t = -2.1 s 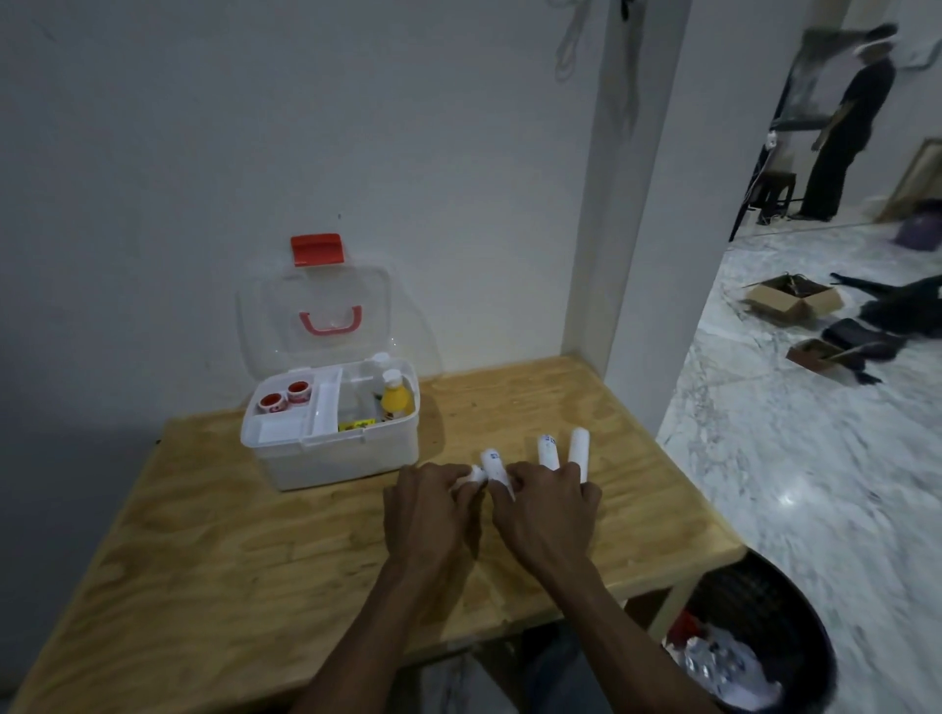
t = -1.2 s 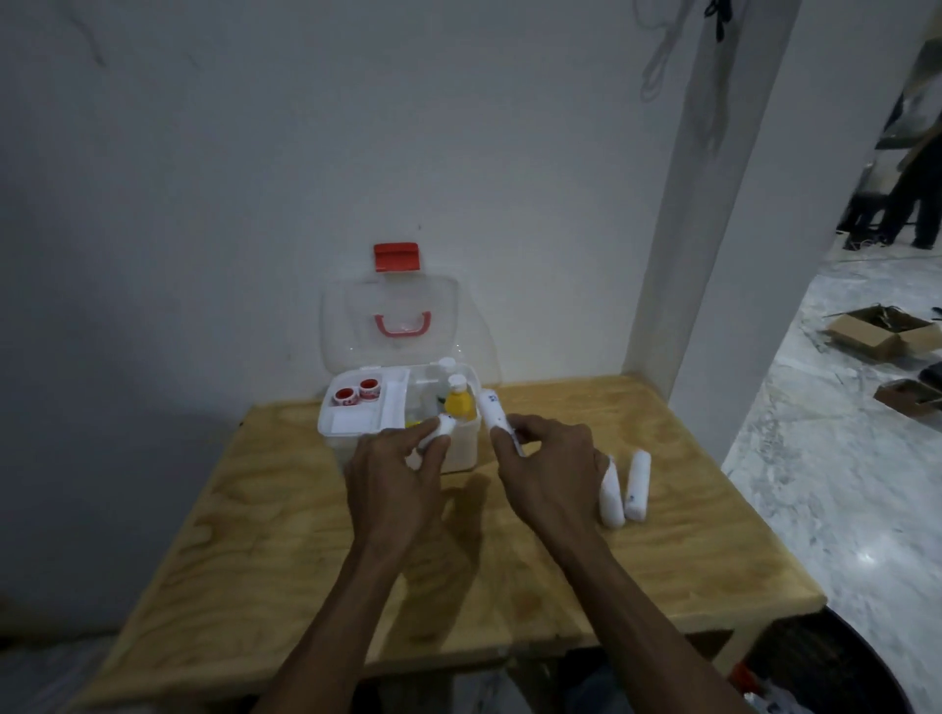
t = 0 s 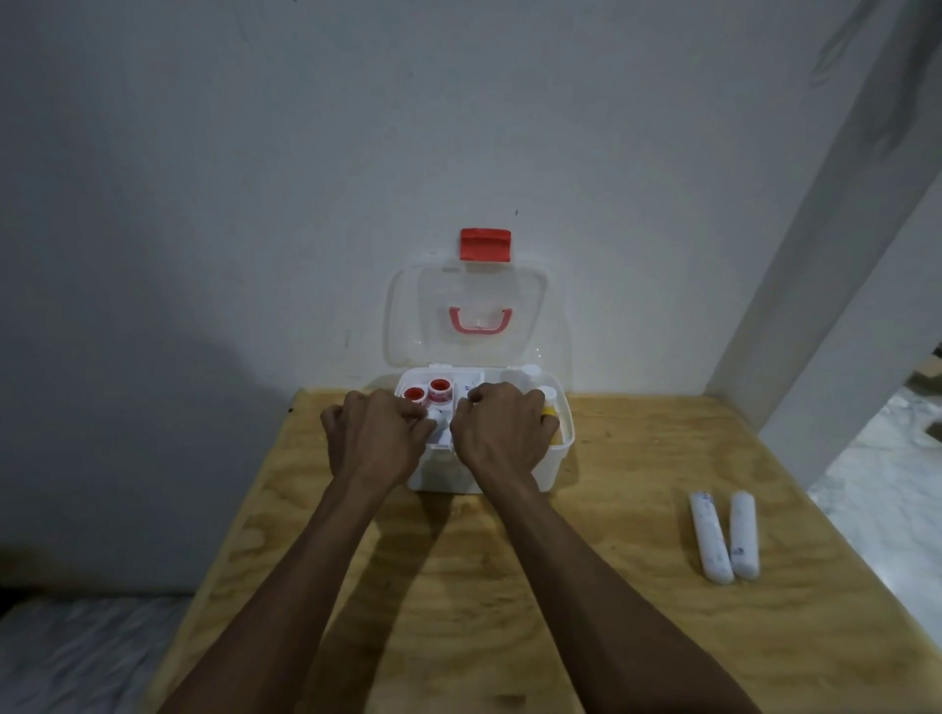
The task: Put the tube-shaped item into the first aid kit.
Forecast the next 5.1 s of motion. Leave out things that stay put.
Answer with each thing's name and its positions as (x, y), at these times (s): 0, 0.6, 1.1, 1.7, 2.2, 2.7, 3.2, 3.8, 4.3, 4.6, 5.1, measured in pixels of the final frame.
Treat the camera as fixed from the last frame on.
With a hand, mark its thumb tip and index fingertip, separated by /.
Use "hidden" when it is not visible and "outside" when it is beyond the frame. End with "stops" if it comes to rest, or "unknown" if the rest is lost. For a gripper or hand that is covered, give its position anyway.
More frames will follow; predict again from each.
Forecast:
white tube-shaped bandage roll: (711, 537) (711, 537) (711, 537) (711, 537) (715, 541) (685, 475) (547, 396) (539, 425) stops
white tube-shaped bandage roll: (743, 534) (743, 534) (743, 534) (743, 534) (755, 542) (718, 470) (599, 395) (564, 424) stops
left hand: (427, 409)/(414, 406) (428, 407)/(414, 401) (475, 397)/(466, 384) (730, 498)/(688, 472) (728, 502)/(715, 496) (674, 440)/(677, 421) (541, 370)/(532, 348) (546, 422)/(540, 408) (546, 422)/(537, 404) (548, 420)/(539, 398) (551, 421)/(535, 393)
right hand: (469, 395)/(482, 393) (468, 396)/(483, 391) (537, 396)/(538, 386) (741, 496)/(757, 495) (744, 497)/(741, 488) (722, 424)/(722, 418) (600, 365)/(603, 352) (562, 418)/(563, 404) (564, 418)/(562, 405) (564, 419)/(564, 402) (565, 414)/(565, 395)

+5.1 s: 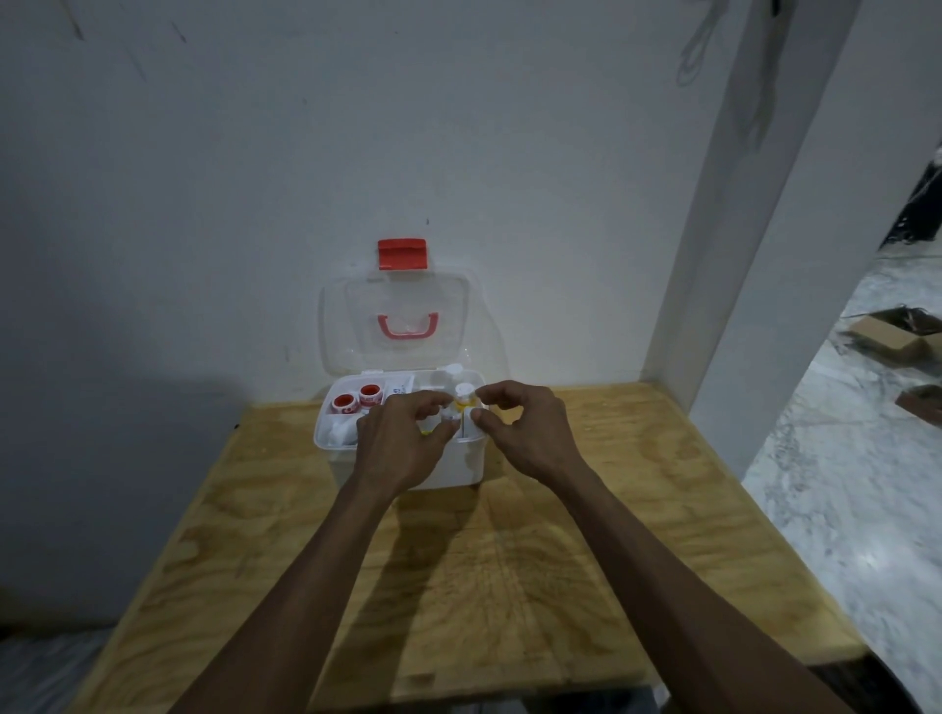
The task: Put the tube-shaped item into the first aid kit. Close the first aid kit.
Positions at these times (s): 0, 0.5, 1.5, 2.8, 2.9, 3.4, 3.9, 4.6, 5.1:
clear first aid kit lid with red handle and latch: (402, 321) (402, 321) (401, 331) (401, 400) (401, 404) (402, 408) (399, 400) (399, 374) (396, 374)
left hand: (460, 415)/(448, 390) (360, 321)/(332, 298) (324, 300)/(319, 312) (364, 408)/(341, 381) (370, 420)/(340, 384) (391, 442)/(347, 391) (384, 428)/(343, 385) (386, 396)/(348, 361) (381, 421)/(335, 374)
right hand: (475, 407)/(478, 390) (459, 305)/(468, 290) (481, 293)/(468, 318) (430, 402)/(450, 373) (425, 415)/(449, 376) (404, 439)/(441, 381) (410, 420)/(452, 368) (412, 389)/(449, 346) (442, 409)/(483, 359)

